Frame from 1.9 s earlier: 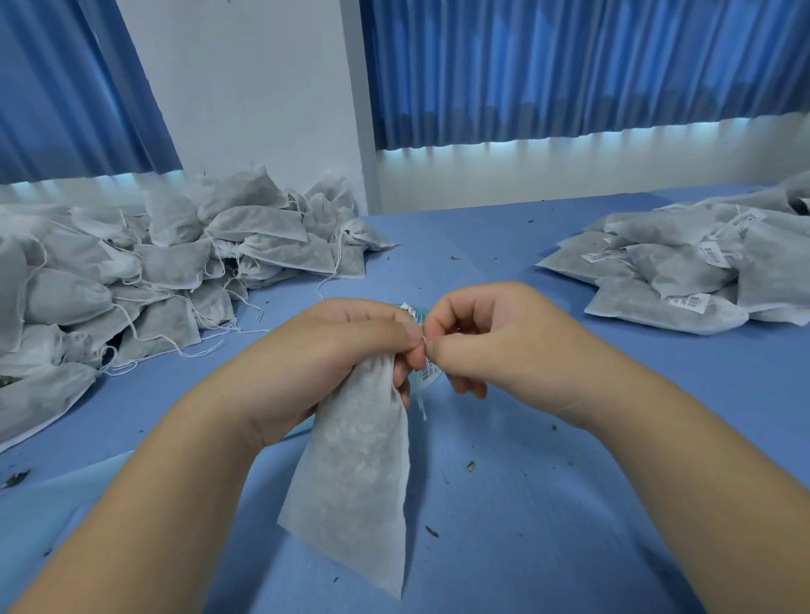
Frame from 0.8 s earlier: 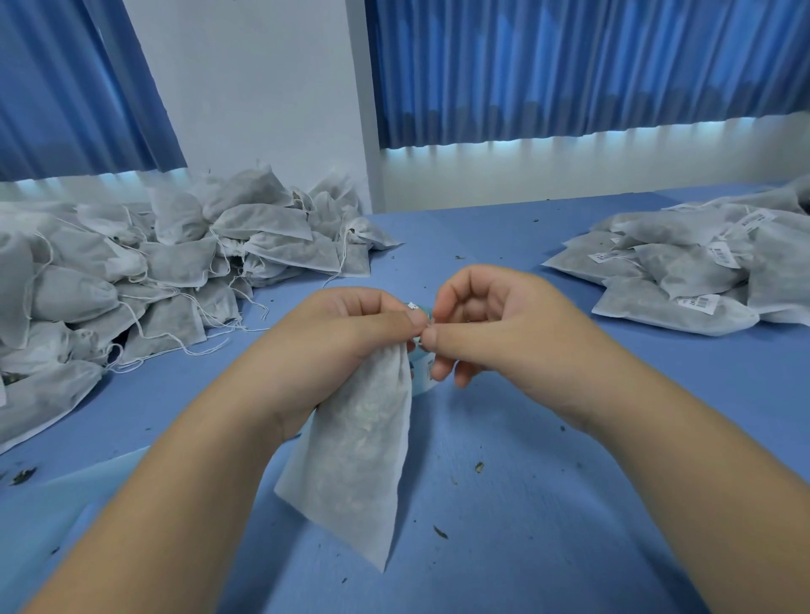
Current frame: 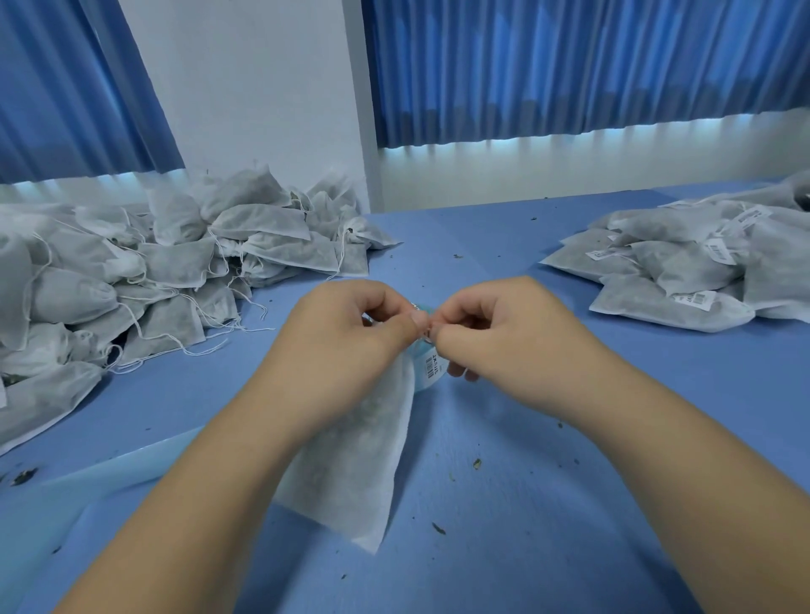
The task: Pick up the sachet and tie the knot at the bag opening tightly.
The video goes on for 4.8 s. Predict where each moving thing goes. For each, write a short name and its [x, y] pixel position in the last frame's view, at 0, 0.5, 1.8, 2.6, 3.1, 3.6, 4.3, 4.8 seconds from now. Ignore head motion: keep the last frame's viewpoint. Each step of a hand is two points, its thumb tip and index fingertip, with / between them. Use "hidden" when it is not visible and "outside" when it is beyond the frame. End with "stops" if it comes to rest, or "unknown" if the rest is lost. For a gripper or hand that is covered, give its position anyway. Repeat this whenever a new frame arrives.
white drawstring sachet: [354, 449] [352, 462] [378, 443] [365, 458] [364, 458] [354, 438] [349, 429] [346, 428]
left hand: [426, 309]/[420, 335] [425, 323]/[412, 353] [432, 309]/[421, 336] [432, 317]/[423, 353] [440, 315]/[434, 347] [415, 298]/[410, 326] [409, 293]/[401, 317] [416, 302]/[408, 327]
right hand: [428, 327]/[426, 344] [424, 325]/[426, 330] [424, 319]/[430, 327] [433, 334]/[445, 345] [455, 274]/[472, 281] [467, 285]/[485, 293] [462, 306]/[488, 310] [468, 275]/[480, 293]

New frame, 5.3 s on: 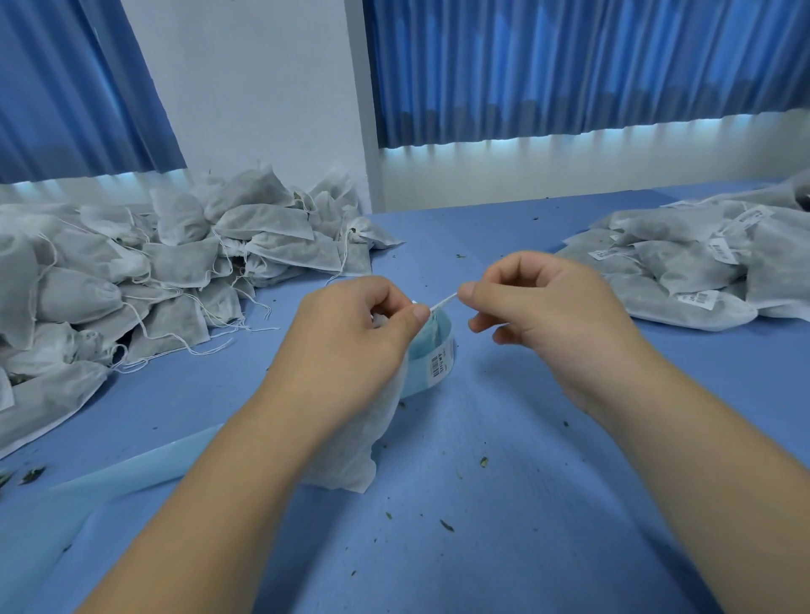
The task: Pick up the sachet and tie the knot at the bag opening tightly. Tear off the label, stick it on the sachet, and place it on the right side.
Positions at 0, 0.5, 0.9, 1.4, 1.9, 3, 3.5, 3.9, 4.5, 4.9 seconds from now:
white drawstring sachet: [359, 430] [360, 429] [356, 428] [353, 426] [364, 427] [443, 421] [427, 362] [416, 347] [417, 340] [320, 306]
left hand: [419, 303]/[414, 326] [425, 308]/[415, 335] [419, 304]/[409, 334] [410, 300]/[400, 329] [426, 307]/[416, 337] [459, 393]/[459, 400] [444, 322]/[435, 339] [423, 288]/[437, 318] [423, 295]/[435, 313] [327, 283]/[341, 284]
right hand: [456, 288]/[480, 294] [459, 281]/[488, 283] [461, 283]/[491, 284] [443, 311]/[469, 299] [470, 283]/[479, 270] [532, 237]/[554, 222] [440, 313]/[426, 284] [447, 319]/[413, 260] [453, 304]/[421, 255] [479, 301]/[463, 280]

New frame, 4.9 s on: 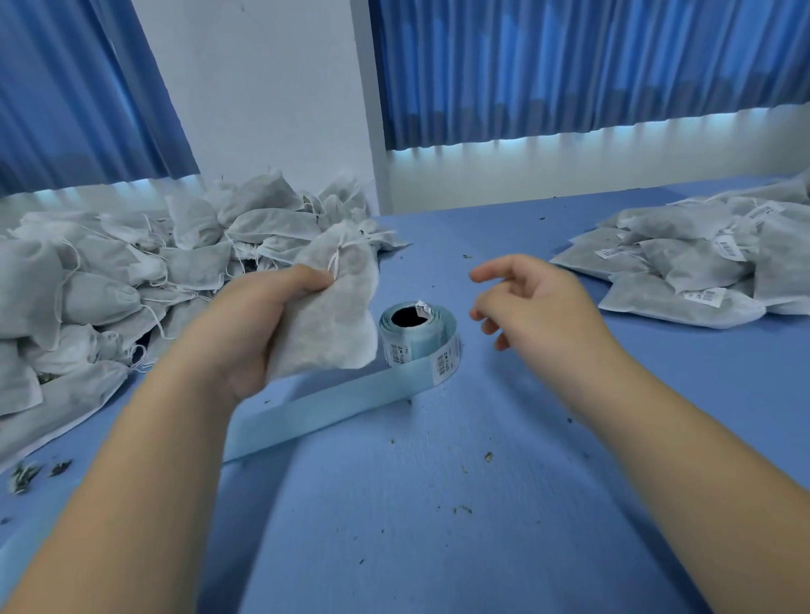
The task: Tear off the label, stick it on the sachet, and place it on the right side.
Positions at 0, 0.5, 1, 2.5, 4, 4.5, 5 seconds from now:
white drawstring sachet: [329, 306] [377, 381] [376, 395] [365, 396] [402, 404] [398, 388] [386, 370]
white barcode label: [444, 363] [440, 359] hidden [458, 372] [410, 317] [414, 324] [404, 331]
left hand: [335, 284]/[349, 285] [395, 356]/[389, 374] [387, 362]/[391, 379] [374, 370]/[378, 390] [426, 361]/[431, 379] [419, 361]/[420, 373] [395, 332]/[416, 355]
right hand: [483, 300]/[466, 280] [434, 367]/[421, 358] [431, 365]/[440, 377] [466, 359]/[433, 356] [437, 320]/[416, 326] [446, 323]/[421, 324] [448, 347]/[394, 327]

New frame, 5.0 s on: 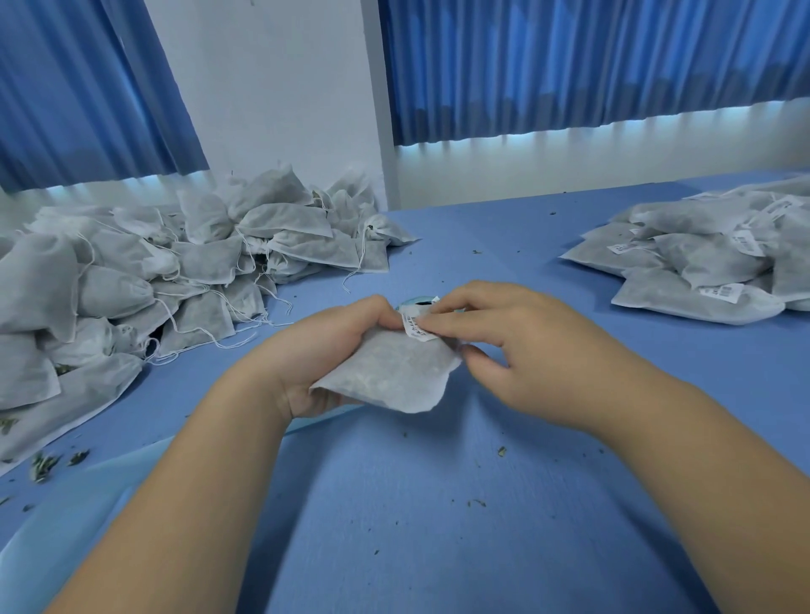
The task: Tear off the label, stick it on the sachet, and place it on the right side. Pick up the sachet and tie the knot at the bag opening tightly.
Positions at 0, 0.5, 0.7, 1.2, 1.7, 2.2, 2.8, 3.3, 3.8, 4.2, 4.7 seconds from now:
white drawstring sachet: [395, 365] [427, 354] [431, 360] [454, 366] [489, 297] [691, 201] stops
white barcode label: [416, 325] [447, 314] [443, 321] [452, 322] [486, 264] [722, 181] stops
white drawstring sachet: [314, 248] [314, 248] [314, 248] [314, 248] [314, 248] [314, 248] [314, 248] [314, 248] [322, 249] [304, 234] [383, 259]
left hand: [408, 326]/[429, 349] [455, 292]/[452, 322] [448, 276]/[454, 328] [480, 336]/[481, 329] [497, 249]/[503, 275] [562, 253]/[575, 248] [379, 269]/[390, 275] [308, 261]/[313, 260] [303, 251]/[303, 252] [284, 226]/[290, 221] [357, 264]/[381, 255]
right hand: [462, 341]/[407, 320] [427, 326]/[451, 280] [433, 324]/[435, 306] [466, 276]/[456, 314] [498, 308]/[485, 306] [617, 254]/[612, 254] [458, 256]/[448, 260] [462, 262]/[448, 278] [460, 265]/[448, 282] [458, 268]/[446, 286] [397, 281]/[407, 232]

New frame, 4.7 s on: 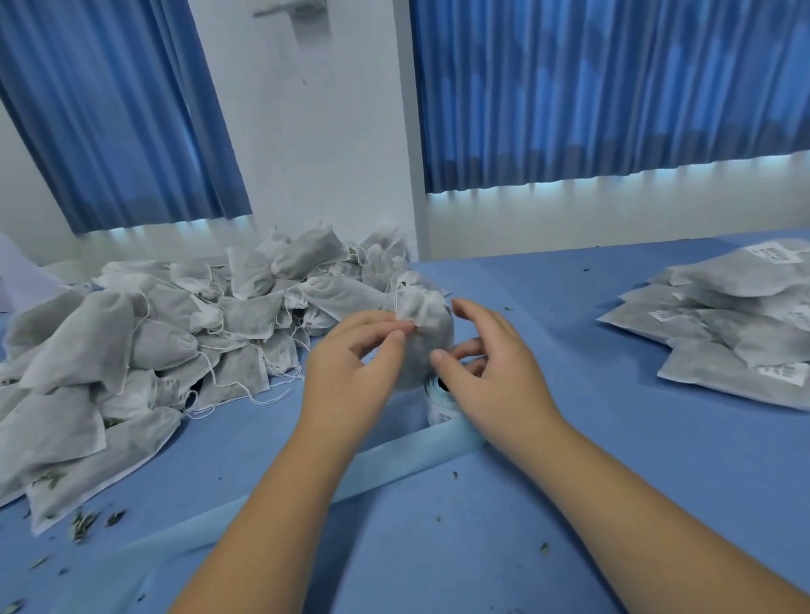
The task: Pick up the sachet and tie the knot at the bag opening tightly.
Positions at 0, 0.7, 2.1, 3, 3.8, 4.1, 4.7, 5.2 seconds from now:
white drawstring sachet: [420, 332] [411, 357] [395, 525] [392, 534] [430, 550] [432, 560] [425, 555] [423, 541]
left hand: [394, 334]/[419, 328] [408, 307]/[431, 324] [466, 400]/[484, 422] [503, 401]/[514, 441] [489, 398]/[493, 432] [504, 419]/[507, 456] [518, 440]/[503, 441] [515, 405]/[486, 414]
right hand: [433, 351]/[443, 302] [411, 362]/[406, 363] [476, 380]/[485, 398] [501, 373]/[503, 396] [494, 398]/[491, 414] [501, 425]/[495, 437] [502, 433]/[506, 449] [485, 403]/[502, 395]

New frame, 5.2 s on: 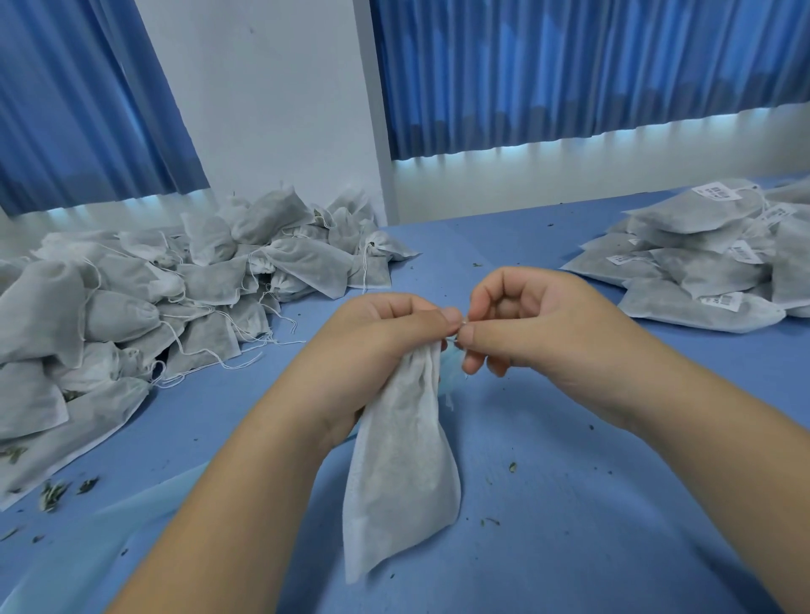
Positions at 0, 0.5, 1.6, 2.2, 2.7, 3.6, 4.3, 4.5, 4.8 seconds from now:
white drawstring sachet: [399, 462] [402, 464] [391, 461] [399, 461] [398, 463] [416, 458] [428, 456] stops
left hand: [480, 331]/[453, 343] [458, 308]/[446, 334] [461, 319]/[457, 343] [460, 312]/[454, 340] [458, 313]/[451, 340] [457, 306]/[454, 345] [464, 301]/[472, 336] stops
right hand: [453, 335]/[468, 326] [457, 330]/[457, 342] [468, 310]/[464, 322] [461, 331]/[457, 329] [461, 330]/[460, 350] [462, 325]/[447, 338] [463, 322]/[476, 335] [462, 323]/[471, 340] [464, 320]/[465, 344]

